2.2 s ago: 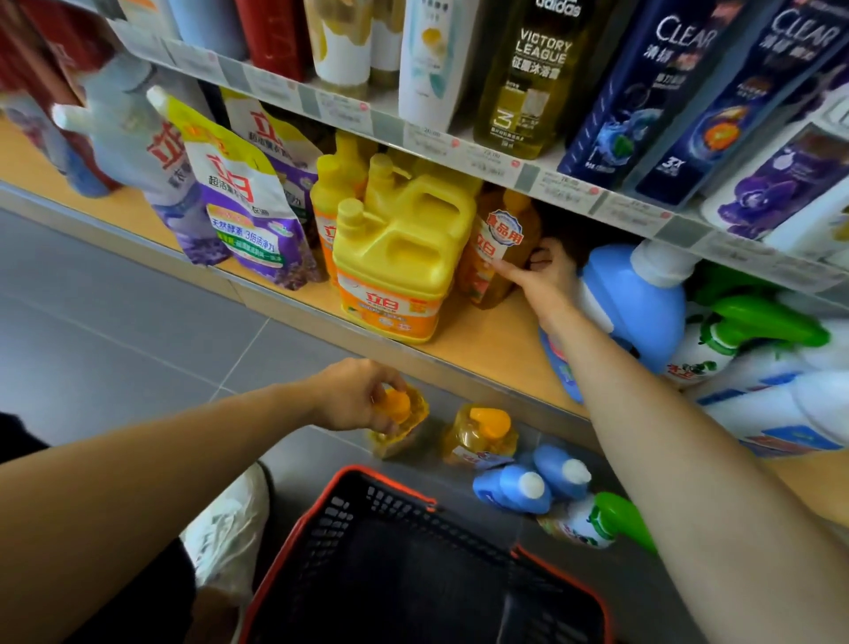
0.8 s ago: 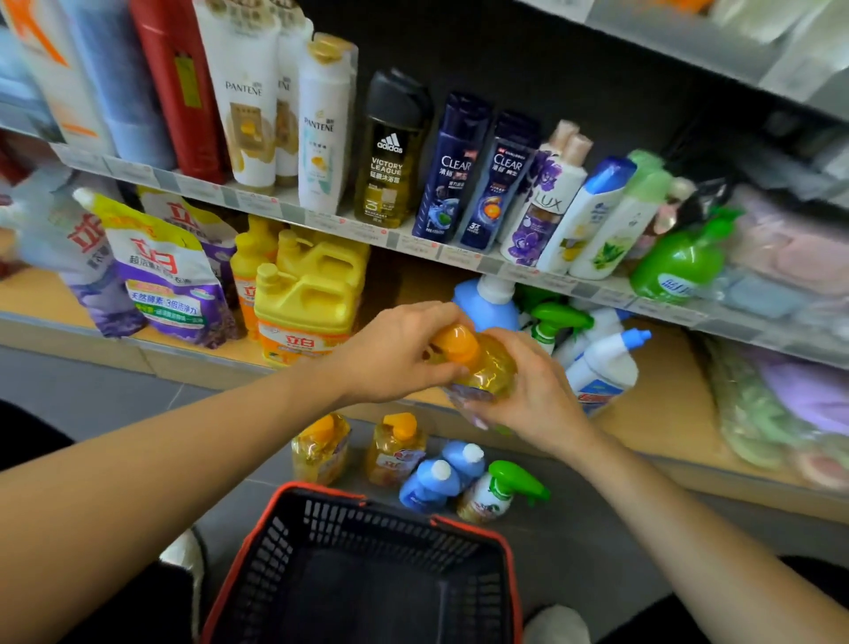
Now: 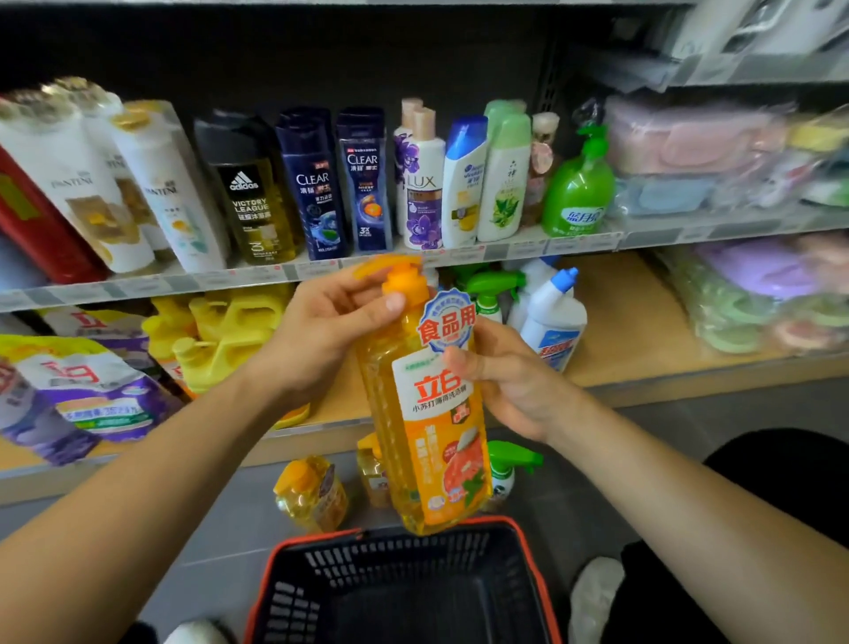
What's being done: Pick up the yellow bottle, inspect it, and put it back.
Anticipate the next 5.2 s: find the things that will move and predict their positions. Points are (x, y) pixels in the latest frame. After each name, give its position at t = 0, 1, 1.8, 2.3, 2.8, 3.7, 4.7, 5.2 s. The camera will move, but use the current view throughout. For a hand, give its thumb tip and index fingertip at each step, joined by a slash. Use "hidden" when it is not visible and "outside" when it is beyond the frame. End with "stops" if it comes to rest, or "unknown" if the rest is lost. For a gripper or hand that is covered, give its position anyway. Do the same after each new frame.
yellow dish soap pump bottle: (424, 405) (424, 379) (418, 401) (420, 399) (428, 388) (424, 321) (405, 385) (416, 376)
left hand: (402, 301)/(417, 278) (403, 340)/(396, 317) (339, 302)/(359, 271) (340, 302)/(353, 274) (367, 338)/(382, 302) (393, 372)/(362, 365) (413, 381)/(413, 316) (397, 362)/(393, 336)
right hand: (440, 357)/(414, 325) (408, 399)/(413, 319) (433, 367)/(426, 306) (436, 363)/(429, 305) (441, 351)/(439, 296) (490, 291)/(481, 295) (402, 415)/(403, 350) (400, 399)/(410, 339)

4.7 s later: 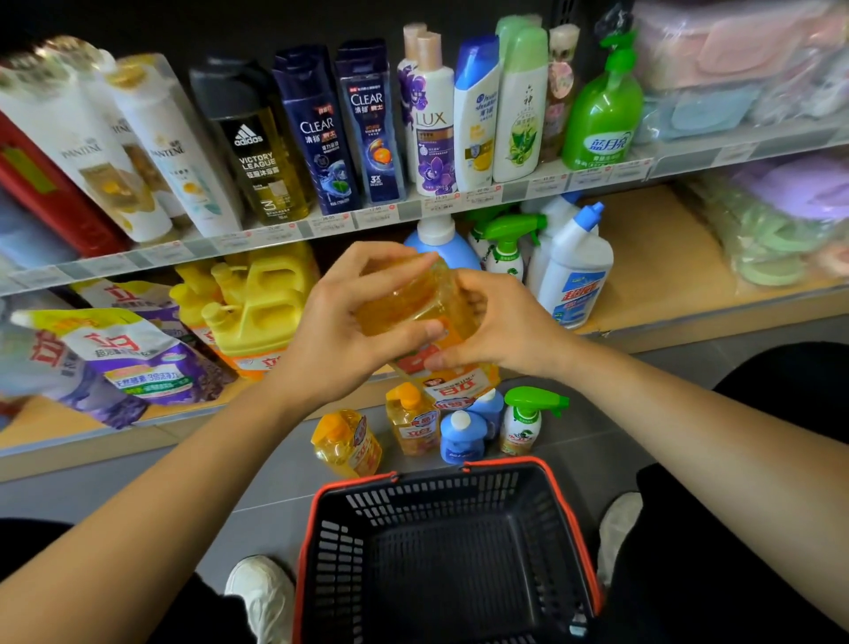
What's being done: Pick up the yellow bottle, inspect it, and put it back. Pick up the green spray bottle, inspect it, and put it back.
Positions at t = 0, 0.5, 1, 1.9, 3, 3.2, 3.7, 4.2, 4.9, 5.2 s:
yellow dish soap pump bottle: (427, 329) (438, 320) (419, 319) (455, 291) (400, 297) (382, 301) (375, 292) (374, 292) (361, 285) (357, 280)
large blue detergent jug: (440, 246) (440, 246) (440, 246) (440, 246) (440, 246) (426, 260) (428, 257) (430, 262) (416, 254) (415, 254)
left hand: (435, 324)/(431, 259) (418, 306)/(412, 280) (405, 296)/(369, 289) (426, 367)/(414, 325) (348, 284)/(341, 278) (360, 275)/(346, 257) (365, 268)/(358, 243) (389, 316)/(344, 296) (398, 357)/(393, 320) (398, 353)/(387, 318)
right hand: (426, 359)/(423, 297) (423, 344)/(429, 285) (424, 356)/(425, 281) (460, 280)/(462, 248) (441, 329)/(444, 327) (457, 308)/(473, 296) (455, 289)/(477, 251) (463, 293)/(476, 248) (445, 346)/(442, 311) (442, 330)/(438, 298)

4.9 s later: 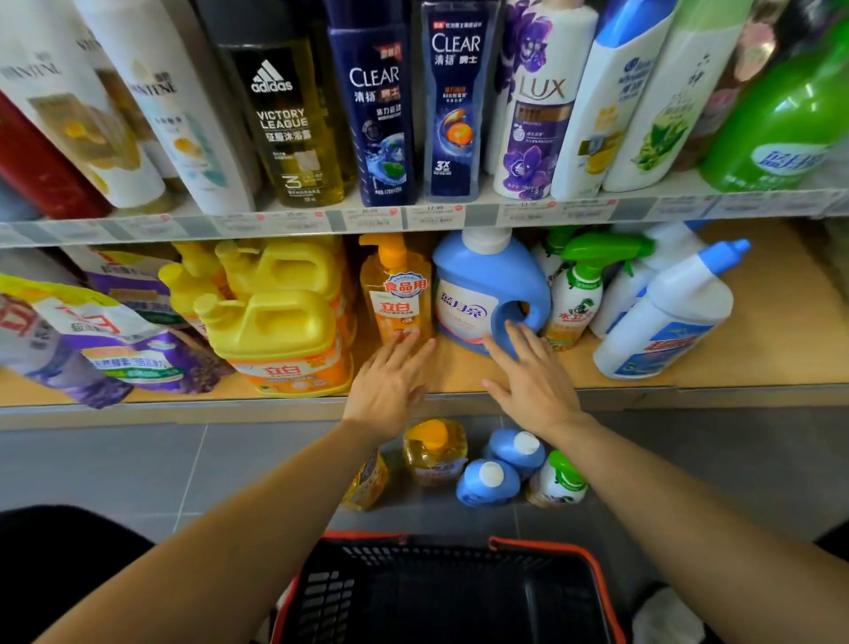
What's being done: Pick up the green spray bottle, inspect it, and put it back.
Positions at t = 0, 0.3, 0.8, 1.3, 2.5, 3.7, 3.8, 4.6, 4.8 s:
yellow dish soap pump bottle: (397, 295) (393, 285) (402, 244) stops
yellow dish soap pump bottle: (367, 483) (367, 483) (367, 483) (354, 482) (397, 325) (398, 296) stops
yellow dish soap pump bottle: (435, 451) (435, 451) (435, 451) (435, 460) (526, 338) (451, 342) (437, 342) (385, 342) (375, 344)
large blue detergent jug: (490, 291) (482, 281) (493, 269) stops
left hand: (427, 384)/(428, 337) (427, 377)/(421, 331) (389, 408)/(377, 405) (347, 471)/(345, 442) (400, 332)/(388, 258) (462, 356)/(426, 274) (449, 356)/(415, 271) (380, 352)/(349, 284) (361, 356)/(337, 288)
right hand: (486, 380)/(489, 335) (484, 357)/(485, 314) (443, 443)/(435, 407) (434, 450)/(443, 438) (528, 285)/(535, 266) (440, 314)/(443, 292) (435, 314)/(429, 288) (532, 458)/(520, 438) (515, 445)/(517, 433)

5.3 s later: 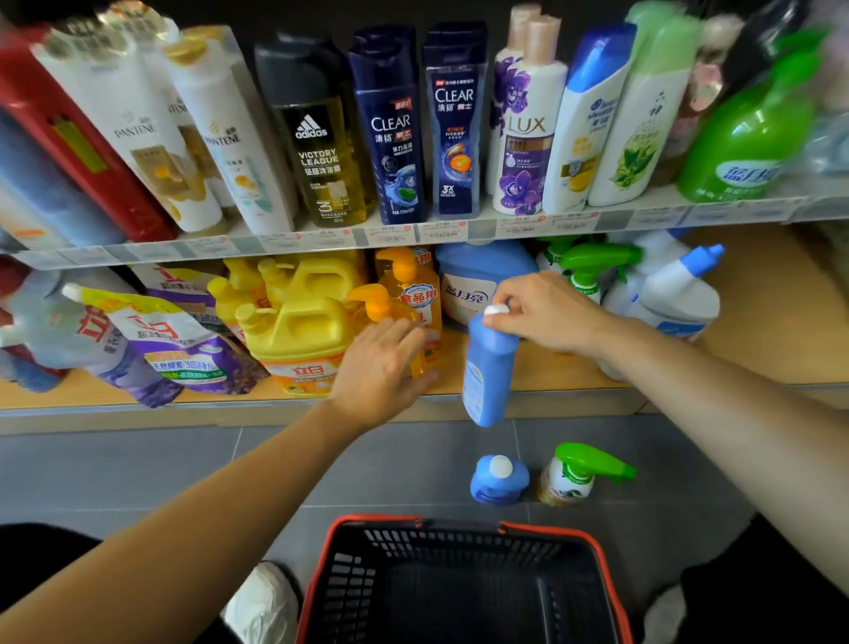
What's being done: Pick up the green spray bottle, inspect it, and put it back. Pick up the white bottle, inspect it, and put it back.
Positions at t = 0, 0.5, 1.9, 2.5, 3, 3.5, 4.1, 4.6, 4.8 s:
small blue bottle with white cap: (488, 368) (464, 339) (465, 337) (472, 333) (468, 345) stops
small blue bottle with white cap: (499, 479) (499, 479) (510, 379) (518, 326) (527, 330) (535, 339) stops
spray bottle with green trigger: (586, 277) (586, 277) (586, 277) (586, 277) (586, 277) (699, 272) (834, 338) hidden hidden
left hand: (431, 373)/(429, 336) (464, 341)/(450, 299) (446, 328)/(460, 290) (479, 323)/(477, 279) (523, 300)/(520, 283) (586, 303)/(578, 246) (586, 316)/(581, 284) (541, 312)/(531, 288) (507, 327)/(526, 313)
right hand: (488, 317)/(510, 320) (464, 315)/(485, 323) (540, 354)/(527, 347) (530, 310)/(526, 274) (584, 440)/(585, 408) (591, 473)/(584, 458) (577, 408)/(602, 365) (537, 438)/(573, 364) (518, 460)/(522, 389)

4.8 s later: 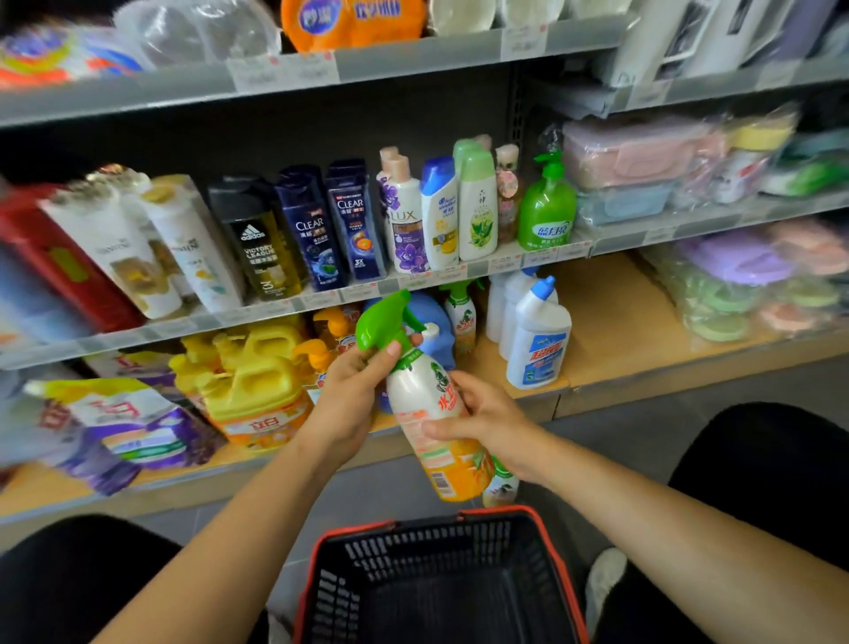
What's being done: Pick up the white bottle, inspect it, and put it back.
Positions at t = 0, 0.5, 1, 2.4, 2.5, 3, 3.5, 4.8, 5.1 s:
spray bottle with green trigger: (427, 404) (359, 458) (363, 437) (369, 382) (374, 373) (429, 321) (420, 373) (412, 372) (431, 361)
left hand: (398, 342)/(413, 333) (384, 380)/(393, 376) (387, 371)/(394, 376) (397, 300)/(395, 307) (392, 300)/(398, 310) (469, 409)/(438, 360) (448, 392)/(423, 330) (400, 351)/(399, 326) (421, 396)/(421, 365)
right hand: (424, 434)/(424, 388) (407, 463)/(399, 424) (393, 457)/(402, 413) (391, 393)/(405, 359) (400, 380)/(409, 354) (449, 330)/(455, 322) (429, 422)/(430, 351) (419, 398)/(435, 338) (438, 357)/(449, 323)

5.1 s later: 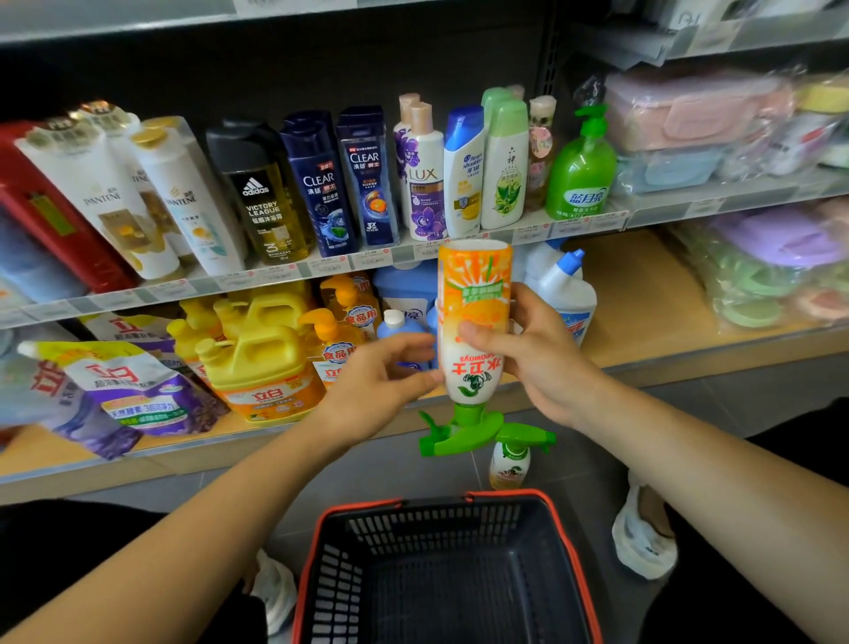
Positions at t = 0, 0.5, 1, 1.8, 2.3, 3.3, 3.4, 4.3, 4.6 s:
spray bottle with green trigger: (472, 339) (508, 301) (534, 289) (530, 288) (528, 290) (473, 354) (459, 363) (423, 432) (421, 427)
left hand: (438, 374)/(437, 340) (449, 407)/(451, 399) (443, 388)/(442, 375) (447, 410)/(437, 383) (466, 403)/(448, 352) (450, 391)/(446, 366) (443, 388)/(439, 367) (426, 422)/(426, 413) (427, 417)/(420, 403)
right hand: (460, 333)/(471, 295) (511, 276)/(504, 263) (539, 253)/(533, 251) (539, 251)/(528, 253) (538, 255)/(529, 257) (499, 344)/(496, 353) (495, 351)/(491, 340) (470, 307)/(488, 276) (467, 302)/(481, 281)

